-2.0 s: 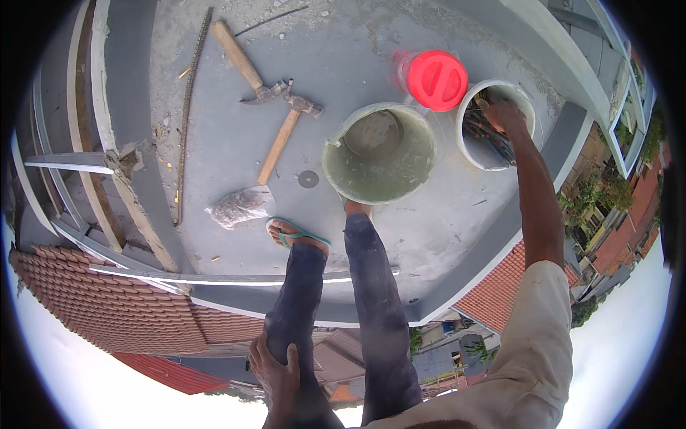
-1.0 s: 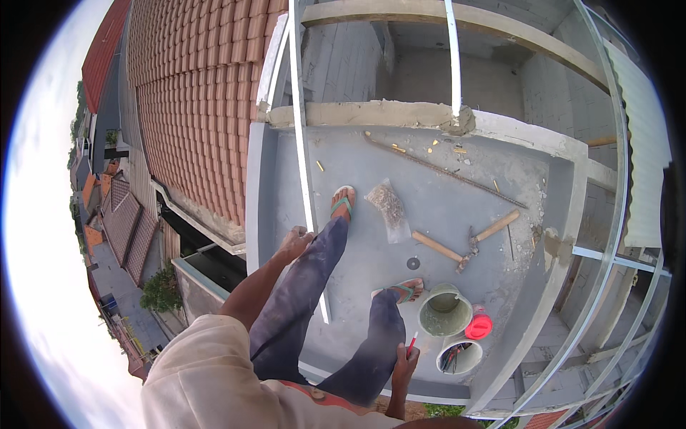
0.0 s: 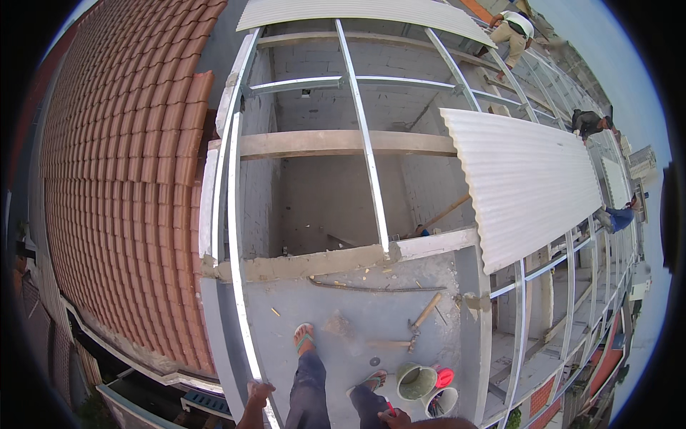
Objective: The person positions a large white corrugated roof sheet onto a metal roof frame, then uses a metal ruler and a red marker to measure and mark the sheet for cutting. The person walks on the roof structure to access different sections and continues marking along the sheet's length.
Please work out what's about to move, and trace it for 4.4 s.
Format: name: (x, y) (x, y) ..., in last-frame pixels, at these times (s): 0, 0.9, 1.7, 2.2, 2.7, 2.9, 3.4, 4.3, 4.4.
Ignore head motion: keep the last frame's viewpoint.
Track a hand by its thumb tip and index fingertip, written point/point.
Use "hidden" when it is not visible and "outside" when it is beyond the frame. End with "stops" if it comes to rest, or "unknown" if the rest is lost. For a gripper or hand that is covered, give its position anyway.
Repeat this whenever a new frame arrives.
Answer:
long silver metal bar: (238, 295) (286, 302) (327, 361) (291, 367) (228, 306) (223, 307) (232, 329) (248, 323) (248, 317)
red marker: (390, 408) (419, 424) outside (434, 417) (428, 403) (408, 404) (404, 402) (410, 427) (413, 422)
left hand: (271, 390)/(268, 388) (286, 421)/(285, 408) (311, 424)/(306, 427) outside (258, 395)/(254, 393) (246, 400)/(241, 396) (239, 403)/(234, 405) (253, 400)/(252, 403) (249, 398)/(249, 401)
right hand: (377, 417)/(387, 411) outside outside (426, 424)/(426, 425) (416, 410)/(415, 414) (400, 408)/(396, 416) (395, 401)/(386, 412) (402, 425)/outside (403, 420)/outside

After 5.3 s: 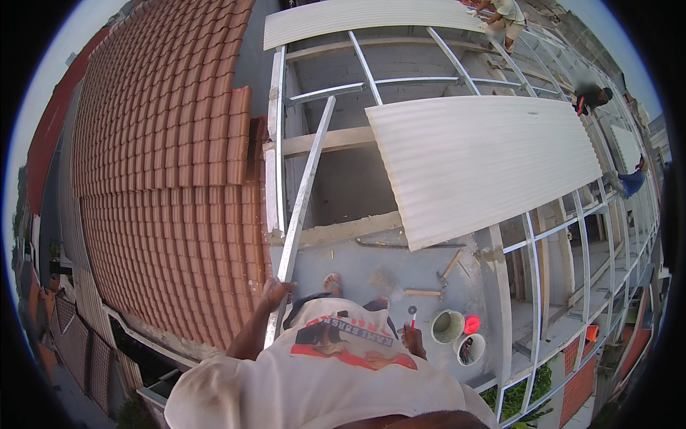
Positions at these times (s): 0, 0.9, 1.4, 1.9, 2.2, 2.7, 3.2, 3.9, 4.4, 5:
long silver metal bar: (295, 225) (294, 213) (283, 203) (292, 159) (293, 138) (301, 99) (302, 76) (302, 73) (294, 63) (301, 29)
red marker: (413, 323) (411, 317) (409, 334) (409, 316) (406, 326) (423, 292) (388, 130) (380, 98) (379, 101) (377, 104)
left hand: (294, 283)/(292, 291) (287, 280)/(285, 283) (282, 256)/(279, 262) (289, 201)/(288, 206) (288, 177)/(285, 182) (287, 135)/(282, 137) (288, 107)/(283, 108) (301, 89)/(297, 91) (298, 78)/(294, 80) (307, 44)/(302, 47)
right hand: (406, 321)/(399, 332) (406, 316)/(400, 325) (402, 333)/(394, 342) (403, 313)/(393, 321) (396, 322)/(390, 330) (412, 286)/(411, 296) (382, 131)/(388, 135) (379, 98)/(386, 99) (380, 101)/(387, 101) (380, 104)/(386, 104)

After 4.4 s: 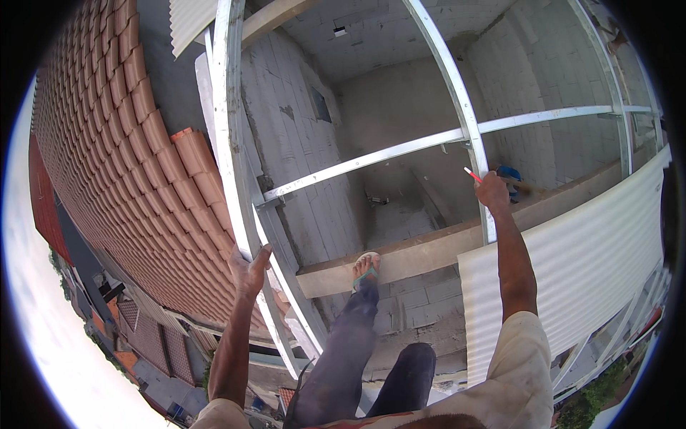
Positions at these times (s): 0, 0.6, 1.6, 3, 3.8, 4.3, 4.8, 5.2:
long silver metal bar: (230, 161) (166, 63) outside outside outside outside outside outside
red marker: (474, 176) (469, 179) (460, 193) (458, 206) (452, 204) (446, 192) (465, 85) outside
left hand: (268, 246)/(262, 244) (223, 141)/(214, 146) outside (404, 6)/outside (398, 2)/outside outside outside outside
right hand: (478, 183)/(491, 181) (475, 186)/(486, 181) (463, 200)/(477, 188) (463, 215)/(475, 201) (455, 212)/(468, 199) (448, 199)/(466, 193) (456, 60)/(441, 76) outside

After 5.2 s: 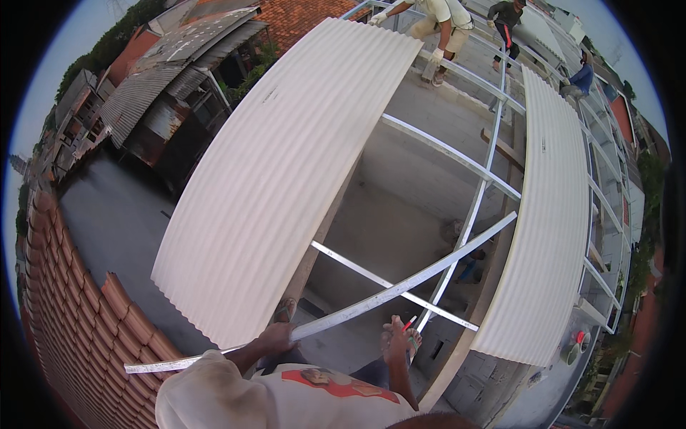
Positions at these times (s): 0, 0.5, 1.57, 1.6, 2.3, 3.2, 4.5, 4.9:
long silver metal bar: (359, 308) (337, 333) (335, 339) (335, 339) (331, 337) stops
red marker: (408, 324) (420, 332) (426, 360) (426, 360) (422, 363) (419, 370) stops
left hand: (299, 346)/(292, 334) (292, 342)/(294, 332) (302, 335)/(305, 329) (302, 335)/(306, 329) (303, 332)/(305, 326) stops
right hand: (401, 319)/(391, 320) (408, 324)/(402, 333) (416, 346)/(408, 349) (416, 346)/(408, 348) (414, 350)/(401, 347) (415, 354)/(406, 349) (402, 356)/(403, 350) (402, 357)/(402, 349)

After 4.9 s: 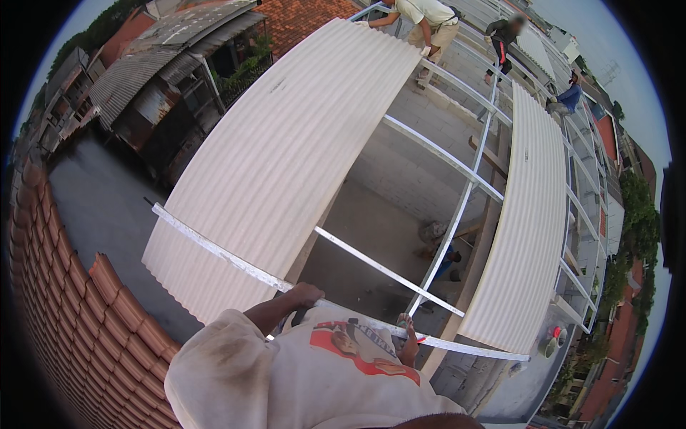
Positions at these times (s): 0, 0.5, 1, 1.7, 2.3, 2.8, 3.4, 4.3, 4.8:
long silver metal bar: (338, 311) (339, 309) (338, 309) (339, 310) (339, 310) (337, 310) (339, 310) (353, 283) (344, 261)
red marker: (421, 339) (421, 338) (422, 338) (422, 340) (422, 341) (422, 340) (422, 343) (395, 300) (374, 273)
left hand: (314, 304)/(318, 299) (315, 304)/(318, 299) (315, 303)/(317, 299) (316, 303)/(318, 299) (316, 304)/(318, 299) (316, 303)/(318, 299) (317, 303)/(320, 298) (301, 255)/(309, 250) (298, 232)/(305, 227)
right hand: (410, 328)/(407, 322) (410, 327)/(407, 321) (410, 327)/(407, 322) (410, 328)/(407, 323) (409, 330)/(408, 321) (409, 330)/(407, 321) (410, 332)/(405, 326) (382, 291)/(380, 299) (365, 265)/(362, 269)

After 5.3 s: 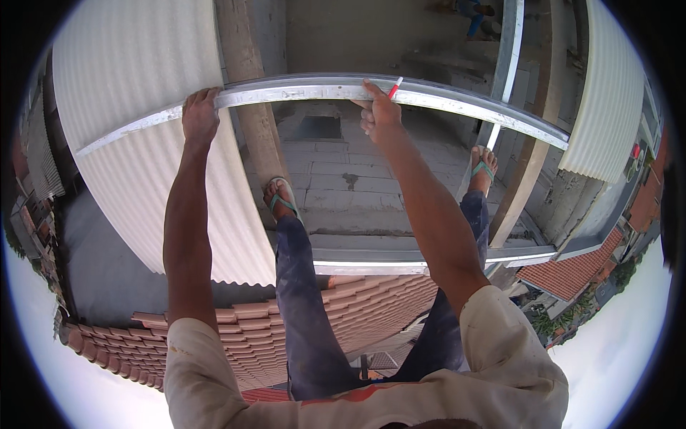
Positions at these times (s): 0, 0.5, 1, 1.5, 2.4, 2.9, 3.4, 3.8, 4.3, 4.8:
long silver metal bar: (300, 92) (281, 93) (274, 96) (319, 94) (315, 94) (315, 95) (275, 97) (265, 97) (246, 98) (240, 104)
red marker: (394, 89) (420, 102) (420, 102) (408, 103) (406, 103) (407, 103) (420, 104) (427, 100) (428, 100) (371, 103)
left hand: (207, 104)/(216, 86) (199, 110)/(196, 93) (195, 117)/(191, 98) (189, 116)/(189, 96) (187, 116)/(187, 96) (188, 116)/(188, 97) (193, 115)/(194, 97) (197, 114)/(197, 94) (195, 107)/(181, 124) (192, 106)/(182, 121)
right hand: (364, 81)/(361, 91) (429, 110)/(428, 88) (431, 108)/(426, 89) (425, 104)/(424, 93) (423, 104)/(422, 92) (424, 106)/(423, 92) (431, 108)/(427, 89) (435, 108)/(431, 86) (433, 105)/(431, 85) (377, 104)/(371, 84)

